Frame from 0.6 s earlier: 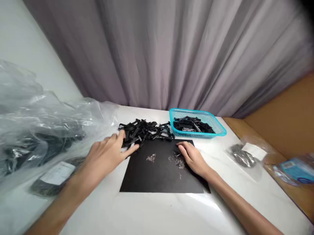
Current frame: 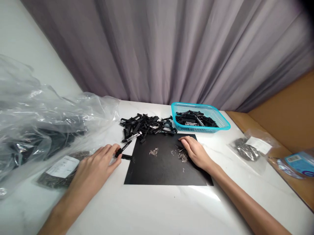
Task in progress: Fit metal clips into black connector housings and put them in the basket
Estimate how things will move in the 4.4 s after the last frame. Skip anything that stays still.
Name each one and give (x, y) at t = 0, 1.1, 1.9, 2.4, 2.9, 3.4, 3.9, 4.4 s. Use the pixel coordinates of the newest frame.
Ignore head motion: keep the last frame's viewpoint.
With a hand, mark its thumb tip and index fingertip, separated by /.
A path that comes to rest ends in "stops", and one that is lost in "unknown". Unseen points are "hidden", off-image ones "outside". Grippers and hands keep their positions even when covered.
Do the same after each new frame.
black connector housing: hidden hidden hidden hidden (140, 136) (166, 150) (171, 153) (174, 156)
thin metal tool: hidden hidden hidden (195, 175) (186, 174) (188, 166) (191, 164) (192, 162)
left hand: (118, 153)/(119, 149) (122, 165)/(120, 164) (137, 138)/(136, 137) (135, 139)/(136, 139) (144, 130)/(141, 130) (166, 142)/(169, 141) (167, 147)/(174, 151) (176, 163)/(175, 148)
right hand: (183, 141)/(179, 142) (181, 141)/(180, 143) (183, 145)/(175, 146) (190, 180)/(180, 171) (183, 166)/(180, 168) (184, 161)/(179, 160) (184, 158)/(183, 161) (185, 157)/(180, 154)

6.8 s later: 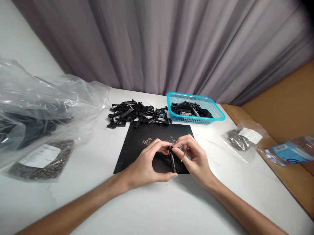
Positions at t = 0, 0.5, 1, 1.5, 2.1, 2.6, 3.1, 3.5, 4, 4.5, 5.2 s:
black connector housing: (172, 160) (173, 161) (172, 160) (172, 158) (172, 160) (171, 162) (172, 164) (171, 162) (171, 162) (171, 161) (140, 121)
thin metal tool: (184, 155) (180, 160) (184, 164) (185, 156) (189, 148) (187, 147) (186, 147) (191, 144) (181, 149) (182, 147) hidden
left hand: (177, 176)/(173, 147) (179, 176)/(174, 149) (176, 174)/(174, 148) (175, 174)/(174, 146) (174, 175)/(175, 148) (173, 176)/(175, 151) (172, 177)/(173, 153) (172, 175)/(172, 150) (174, 176)/(173, 150) (173, 175)/(173, 150) (146, 126)/(138, 115)
right hand: (175, 148)/(174, 150) (176, 152)/(174, 152) (177, 153)/(172, 151) (178, 149)/(173, 148) (178, 146)/(175, 145) (174, 150)/(176, 149) (172, 152)/(177, 154) (189, 139)/(182, 147) (180, 147)/(176, 151) (182, 143)/(178, 149) (159, 156)/(153, 143)

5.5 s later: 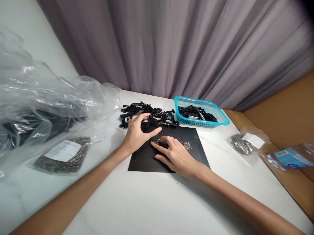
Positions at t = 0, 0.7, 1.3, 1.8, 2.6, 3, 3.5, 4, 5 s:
black connector housing: (153, 122) (153, 123) (154, 123) (155, 124) (158, 129) (167, 140) (170, 141) (171, 142) (172, 144)
left hand: (158, 128)/(152, 116) (159, 129)/(152, 117) (159, 129)/(153, 117) (160, 130)/(154, 117) (162, 136)/(158, 121) (169, 149)/(171, 132) (172, 150)/(173, 131) (172, 150)/(174, 133) (172, 151)/(178, 135)
right hand: (156, 156)/(152, 143) (163, 142)/(159, 141) (159, 139)/(156, 140) (153, 151)/(151, 152) (171, 146)/(168, 148) (180, 146)/(178, 148) (178, 148)/(178, 151) (179, 149)/(180, 147) (177, 155)/(175, 156)

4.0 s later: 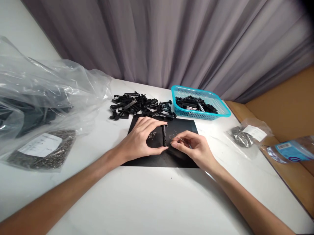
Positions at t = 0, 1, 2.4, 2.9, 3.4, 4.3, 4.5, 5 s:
black connector housing: (164, 136) (166, 139) (166, 142) (168, 144) (167, 147) (164, 138) stops
left hand: (166, 145)/(168, 126) (165, 146)/(171, 128) (165, 149)/(171, 131) (167, 152)/(172, 133) (168, 151)/(173, 135) (166, 148)/(167, 129) stops
right hand: (172, 144)/(174, 142) (170, 150)/(168, 151) (172, 153)/(171, 156) (174, 155)/(170, 159) (169, 157)/(172, 158) (183, 140)/(179, 146) (180, 143)/(175, 147) (177, 145)/(171, 149)

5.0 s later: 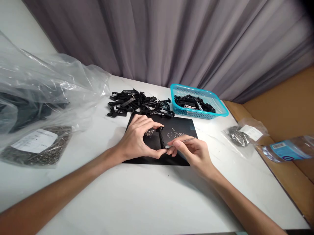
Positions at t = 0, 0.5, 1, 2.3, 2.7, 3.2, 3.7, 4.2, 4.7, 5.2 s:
black connector housing: hidden hidden hidden hidden hidden hidden (162, 132) (166, 134) (164, 137) (163, 140)
thin metal tool: (177, 143) (170, 139) hidden hidden hidden hidden hidden hidden (181, 139) (181, 141)
left hand: (163, 147)/(163, 129) (163, 142)/(163, 126) (148, 122)/(149, 116) (127, 115)/(124, 112) (138, 114)/(135, 111) (132, 107)/(132, 106) (161, 136)/(159, 137) (167, 147)/(167, 129) (168, 153)/(169, 128) (168, 154)/(167, 130)
right hand: (175, 143)/(169, 148) (164, 143)/(165, 139) (212, 103)/(208, 107) (180, 129)/(177, 130) (178, 131)/(175, 131) (179, 130)/(175, 127) (174, 131)/(171, 131) (174, 133)/(170, 132) (175, 132)/(171, 131) (176, 132)/(174, 134)

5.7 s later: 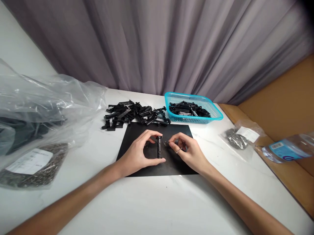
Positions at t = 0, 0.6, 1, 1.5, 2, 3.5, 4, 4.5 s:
black connector housing: (159, 147) (160, 148) (162, 150) (165, 153) (166, 155) (160, 146) stops
thin metal tool: (178, 150) (184, 151) (183, 150) (183, 154) (179, 163) (185, 164) (182, 163) (185, 165)
left hand: (165, 161)/(162, 138) (166, 161)/(164, 138) (167, 164)/(167, 140) (170, 167)/(169, 141) (172, 168)/(170, 143) (167, 157)/(165, 135) stops
right hand: (171, 143)/(170, 144) (171, 143)/(172, 144) (170, 142)/(171, 144) (169, 143)/(170, 144) (171, 145)/(170, 146) (178, 161)/(169, 160) (171, 157)/(168, 153) (174, 150)/(172, 153)

